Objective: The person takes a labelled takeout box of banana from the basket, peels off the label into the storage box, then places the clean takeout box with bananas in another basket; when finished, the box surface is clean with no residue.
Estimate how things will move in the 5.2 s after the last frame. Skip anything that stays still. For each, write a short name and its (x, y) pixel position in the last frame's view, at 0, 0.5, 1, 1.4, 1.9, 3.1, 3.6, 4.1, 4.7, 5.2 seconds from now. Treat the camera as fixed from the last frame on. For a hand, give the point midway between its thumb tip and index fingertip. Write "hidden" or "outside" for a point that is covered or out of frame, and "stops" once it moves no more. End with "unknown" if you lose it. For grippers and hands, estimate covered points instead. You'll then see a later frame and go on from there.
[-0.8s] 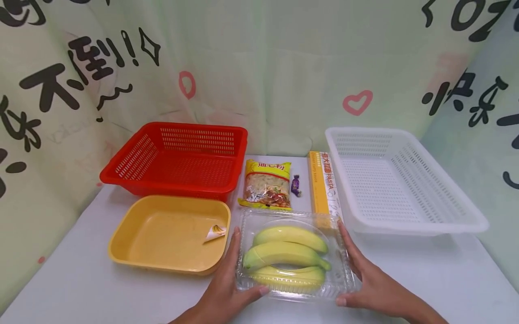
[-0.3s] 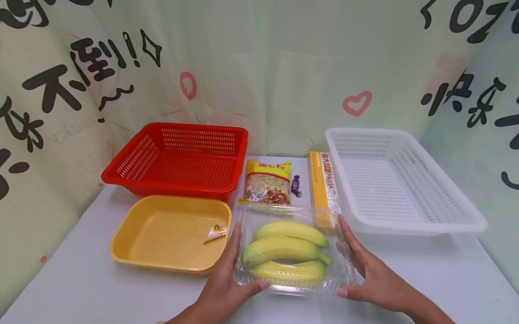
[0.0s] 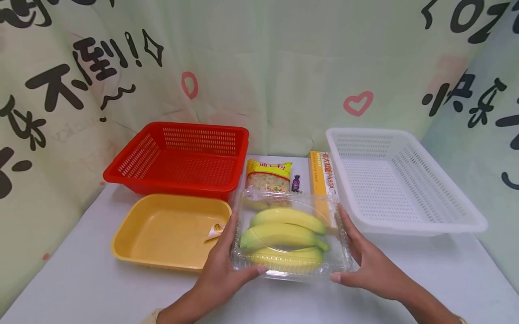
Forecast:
clear plastic takeout box of bananas: (287, 236) (279, 210) (265, 191) (254, 176) (238, 158) (193, 144) (188, 154) (190, 160) (191, 162) (191, 164)
left hand: (258, 235) (247, 209) (236, 190) (226, 174) (209, 156) (169, 138) (168, 150) (170, 160) (170, 161) (174, 164)
right hand: (340, 236) (331, 213) (316, 194) (305, 176) (286, 157) (235, 139) (228, 152) (228, 159) stops

